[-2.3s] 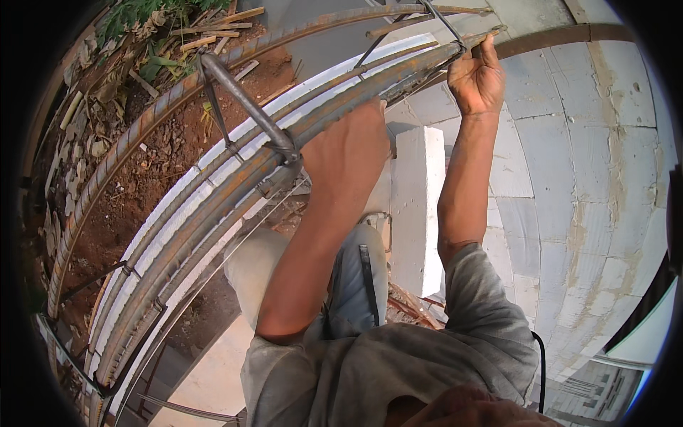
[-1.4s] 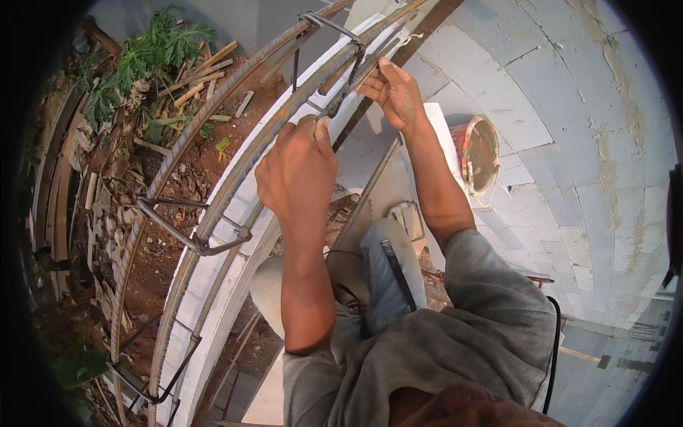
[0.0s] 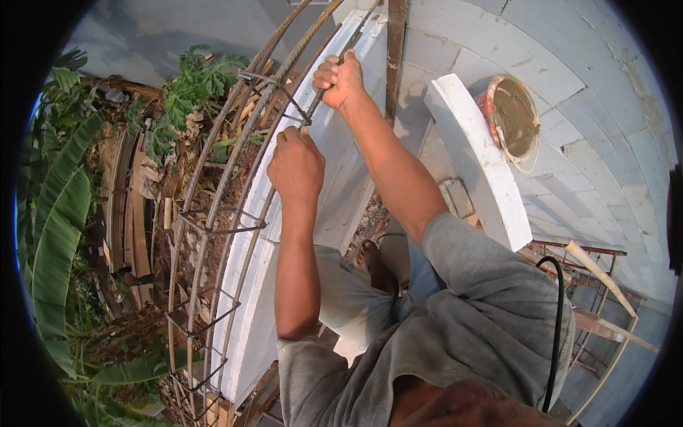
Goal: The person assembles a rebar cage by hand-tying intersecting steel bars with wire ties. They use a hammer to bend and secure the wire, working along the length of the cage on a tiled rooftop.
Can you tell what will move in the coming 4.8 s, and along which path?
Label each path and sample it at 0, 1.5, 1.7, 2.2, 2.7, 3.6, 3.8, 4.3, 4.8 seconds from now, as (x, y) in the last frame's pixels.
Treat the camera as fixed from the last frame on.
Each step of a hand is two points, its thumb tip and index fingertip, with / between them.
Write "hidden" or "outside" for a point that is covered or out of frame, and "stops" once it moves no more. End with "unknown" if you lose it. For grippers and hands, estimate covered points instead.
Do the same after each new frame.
steel rebar cage: (219, 222) (213, 225) (215, 226) (214, 228) (218, 221) (213, 220) (211, 219) (228, 205) (233, 199)
left hand: (306, 128)/(297, 143) (303, 134)/(292, 148) (304, 132)/(290, 150) (299, 131)/(286, 148) (306, 124)/(290, 146) (304, 121)/(294, 141) (302, 121)/(291, 139) (302, 128)/(296, 129) (303, 127)/(301, 127)
right hand: (353, 50)/(334, 62) (320, 66)/(316, 75) (319, 66)/(313, 73) (317, 64)/(319, 67) (318, 64)/(317, 73) (315, 75)/(329, 77) (317, 73)/(323, 76) (323, 71)/(324, 73) (306, 43)/(282, 23)

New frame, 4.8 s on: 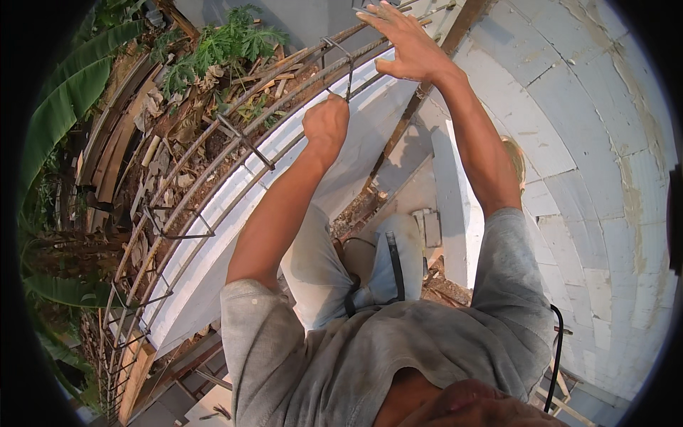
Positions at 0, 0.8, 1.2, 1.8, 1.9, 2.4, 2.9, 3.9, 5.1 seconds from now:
steel rebar cage: (243, 144) (226, 149) (227, 150) (246, 175) (248, 173) (258, 164) (243, 161) (245, 154) (239, 157)
left hand: (332, 109)/(330, 109) (325, 107)/(320, 112) (323, 107)/(317, 114) (344, 118)/(345, 120) (347, 122)/(345, 122) (347, 121)/(347, 122) (337, 116)/(336, 118) (308, 42)/(294, 78) (326, 53)/(281, 79)
right hand: (377, 43)/(371, 20) (343, 39)/(340, 34) (341, 38)/(338, 34) (373, 39)/(355, 24) (374, 36)/(358, 27) (379, 52)/(358, 36) (368, 51)/(351, 33) (346, 93)/(358, 79) (281, 143)/(279, 163)

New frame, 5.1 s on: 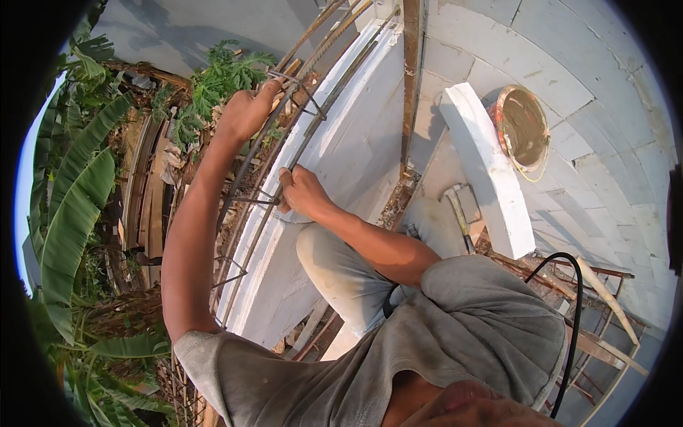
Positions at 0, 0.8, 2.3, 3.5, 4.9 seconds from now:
steel rebar cage: (245, 197) (266, 185) (300, 235) (210, 199) (210, 188)
left hand: (280, 77)/(257, 114) (288, 102)/(272, 102) (285, 106)/(277, 104) (271, 105)/(258, 98) (274, 101)/(259, 89)
right hand: (281, 170)/(287, 188) (283, 162)/(288, 177) (289, 166)/(295, 185) (268, 171)/(280, 196) (502, 188)/(520, 188)

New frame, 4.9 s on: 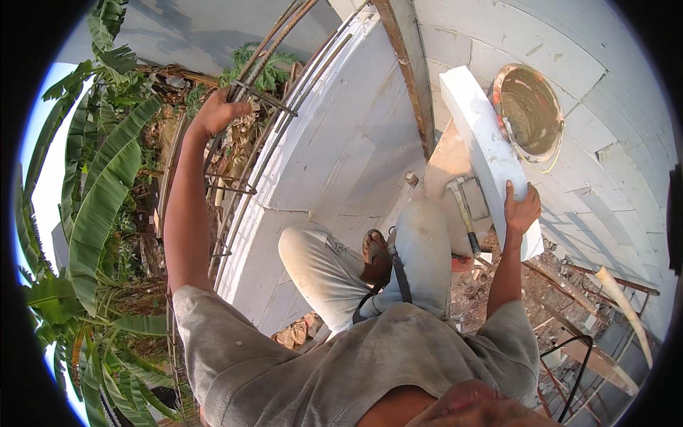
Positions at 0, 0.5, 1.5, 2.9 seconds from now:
steel rebar cage: (226, 184) (246, 176) stops
left hand: (249, 106)/(242, 96) (194, 166)/(175, 150) (313, 254)/(289, 257) (314, 255)/(289, 258)
right hand: (508, 183)/(532, 184) (515, 181)/(539, 180) (499, 185)/(517, 170) (501, 188)/(527, 176)

